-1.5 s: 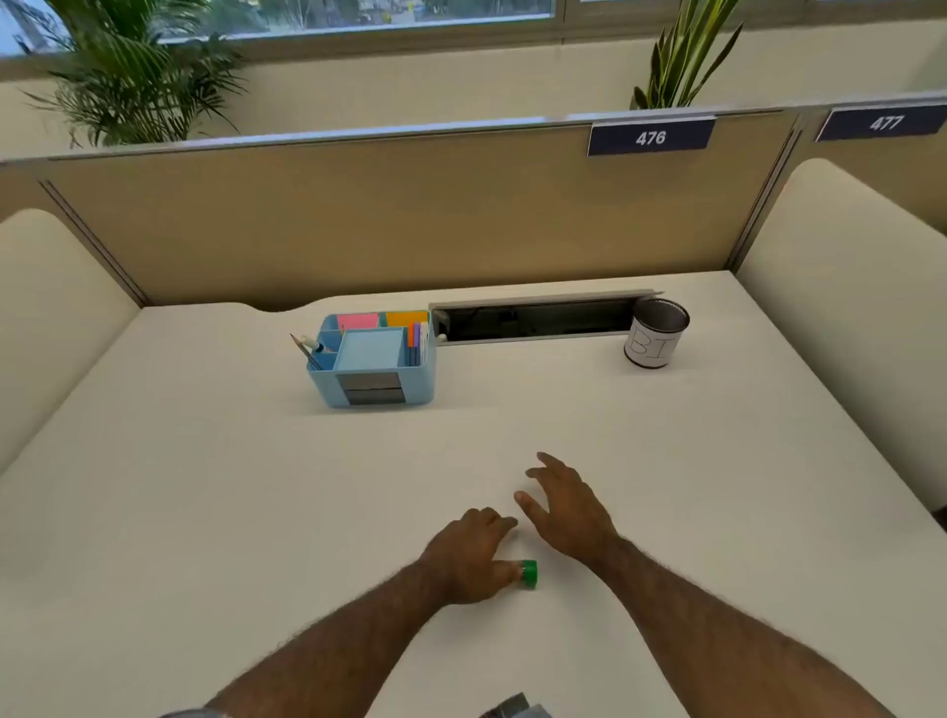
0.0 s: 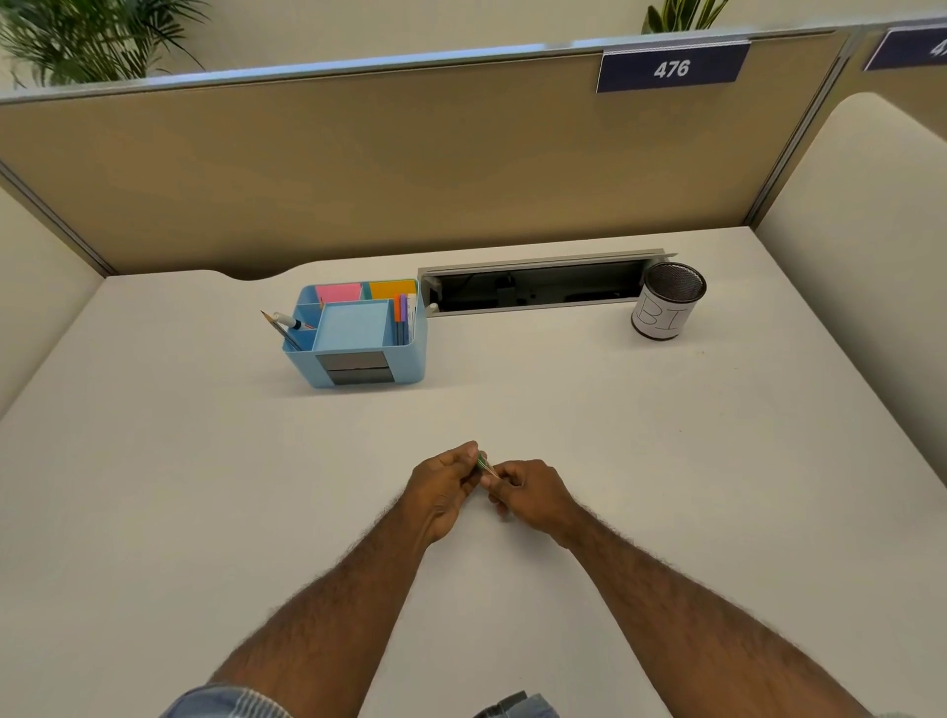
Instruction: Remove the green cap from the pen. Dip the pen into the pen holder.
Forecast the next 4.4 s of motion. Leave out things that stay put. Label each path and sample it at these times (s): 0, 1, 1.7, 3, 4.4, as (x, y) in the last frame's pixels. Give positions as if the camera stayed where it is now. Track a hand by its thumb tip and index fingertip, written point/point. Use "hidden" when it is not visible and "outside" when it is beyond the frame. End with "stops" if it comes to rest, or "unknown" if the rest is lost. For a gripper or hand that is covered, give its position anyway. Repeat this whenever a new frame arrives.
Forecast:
green cap: (481, 460) (452, 442) (445, 427) (449, 427) (454, 421)
clear tube-shaped pen body: (491, 472) (497, 448) (679, 284) hidden (488, 429)
left hand: (473, 455)/(480, 450) (449, 426)/(457, 440) (442, 414)/(450, 427) (445, 414)/(451, 425) (449, 408)/(451, 416)
right hand: (483, 476)/(491, 496) (500, 462)/(499, 459) (677, 293)/(708, 267) (701, 288)/(706, 258) (490, 435)/(490, 428)

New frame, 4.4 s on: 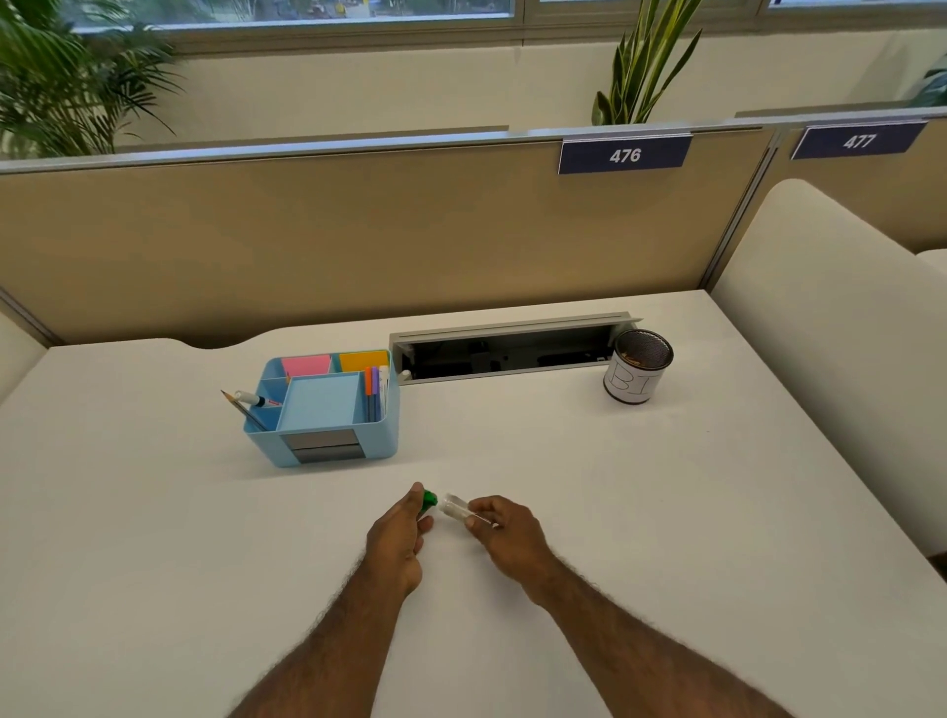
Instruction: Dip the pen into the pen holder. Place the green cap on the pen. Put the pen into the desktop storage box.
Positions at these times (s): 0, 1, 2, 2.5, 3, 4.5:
green cap: (429, 500) (435, 504) (429, 491) (425, 484) (430, 484) (346, 396)
clear tube-shaped pen body: (466, 511) (458, 516) (442, 509) (440, 506) (445, 506) (317, 400)
left hand: (424, 487)/(426, 495) (432, 494)/(432, 497) (421, 486)/(433, 488) (413, 485)/(425, 477) (419, 482)/(432, 474) (333, 455)/(297, 416)
right hand: (469, 518)/(468, 508) (449, 520)/(453, 502) (443, 507)/(432, 515) (444, 502)/(430, 512) (453, 489)/(419, 508) (332, 401)/(338, 384)

